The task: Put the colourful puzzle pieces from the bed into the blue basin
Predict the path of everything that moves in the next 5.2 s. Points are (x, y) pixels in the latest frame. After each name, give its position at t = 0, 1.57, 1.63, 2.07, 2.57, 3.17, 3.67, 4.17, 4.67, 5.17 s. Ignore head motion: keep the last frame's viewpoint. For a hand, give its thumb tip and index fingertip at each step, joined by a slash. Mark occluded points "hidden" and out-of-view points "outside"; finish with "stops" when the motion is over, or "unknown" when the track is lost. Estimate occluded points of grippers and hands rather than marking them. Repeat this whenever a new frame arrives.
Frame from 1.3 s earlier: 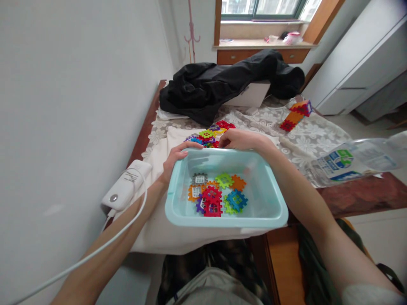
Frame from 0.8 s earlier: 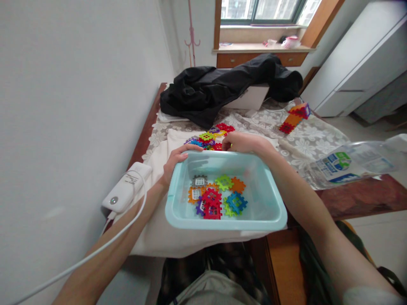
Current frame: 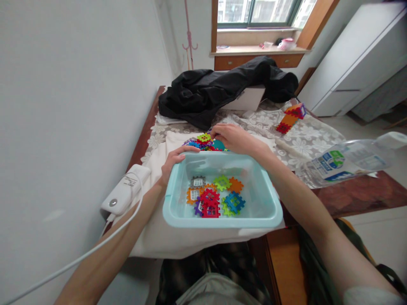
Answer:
teal and red puzzle pieces: (219, 144) hidden hidden (220, 144) (214, 181) (217, 201) stops

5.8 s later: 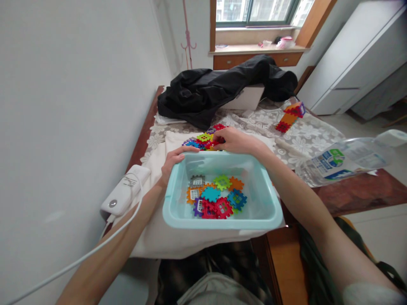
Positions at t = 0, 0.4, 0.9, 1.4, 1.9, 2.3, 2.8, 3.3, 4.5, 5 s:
red and blue puzzle pieces: (216, 141) (216, 134) (212, 168) (206, 190) stops
right hand: (215, 148)/(216, 149) (217, 135)/(216, 138) (214, 154)/(205, 152) (217, 152)/(211, 149) (222, 156)/(211, 152) (222, 156)/(213, 155) (222, 157)/(212, 156) (220, 161)/(219, 160) (219, 158)/(218, 160) (221, 149)/(217, 146)

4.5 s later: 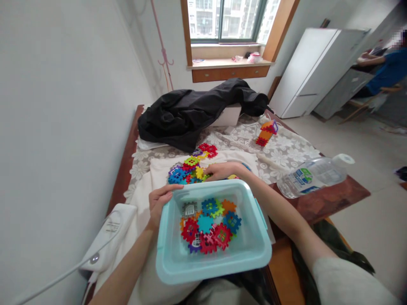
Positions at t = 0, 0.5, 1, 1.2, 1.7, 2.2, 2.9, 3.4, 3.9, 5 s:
green and orange puzzle pieces: (206, 175) (211, 169) (222, 161) (224, 160) (226, 161) (230, 223) stops
right hand: (207, 186)/(207, 187) (208, 175)/(205, 172) (217, 160)/(218, 155) (217, 157)/(219, 154) (217, 162)/(215, 155) (222, 165)/(214, 167) (221, 188)/(216, 184) (217, 178)/(219, 178) (219, 177)/(214, 170) (222, 186)/(217, 184)

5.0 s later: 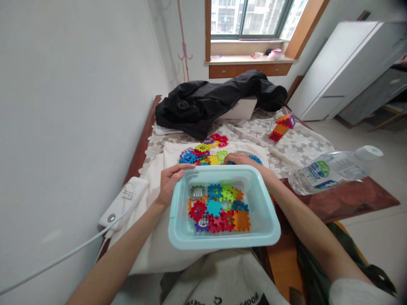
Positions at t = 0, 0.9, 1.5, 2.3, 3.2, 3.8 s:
orange and blue puzzle pieces: (231, 162) (237, 162) (239, 158) (221, 212) stops
red, yellow and purple puzzle pieces: (217, 140) (217, 140) (217, 140) (217, 143) (216, 142) (225, 149)
right hand: (230, 172)/(226, 170) (235, 168)/(231, 167) (243, 151)/(234, 142) (199, 143)/(206, 137) (209, 150)/(207, 143) (221, 156)/(217, 146)

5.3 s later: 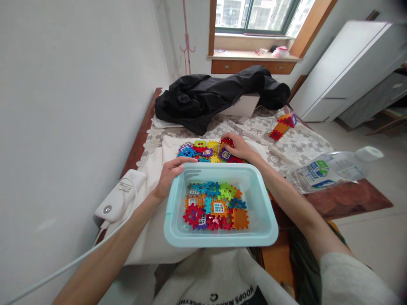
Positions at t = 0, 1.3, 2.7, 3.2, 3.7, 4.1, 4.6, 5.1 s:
red, yellow and purple puzzle pieces: (226, 151) (226, 178) (219, 196) stops
yellow and grey puzzle pieces: (214, 147) (214, 147) (218, 150) (217, 150) (217, 147) (216, 142) (228, 213) (228, 213)
right hand: (226, 146)/(221, 142) (213, 189)/(221, 179) (217, 159)/(212, 150) (215, 155)/(212, 153) (215, 153)/(214, 151) (219, 144)/(218, 145) (219, 179)/(207, 171) (214, 165)/(205, 157)

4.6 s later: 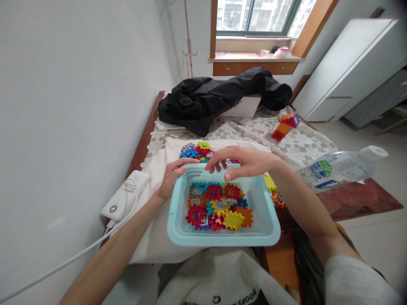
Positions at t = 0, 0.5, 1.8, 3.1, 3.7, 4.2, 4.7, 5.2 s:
purple and teal puzzle pieces: (210, 157) (211, 157) (217, 159) (225, 153) (210, 210) stops
lime green puzzle piece: (203, 146) (203, 146) (203, 146) (203, 146) (203, 146) (216, 158) stops
right hand: (220, 179)/(208, 171) (216, 166)/(207, 158) (216, 168)/(209, 160) (231, 152)/(220, 154) (226, 181)/(211, 172) (215, 168)/(207, 163) unknown

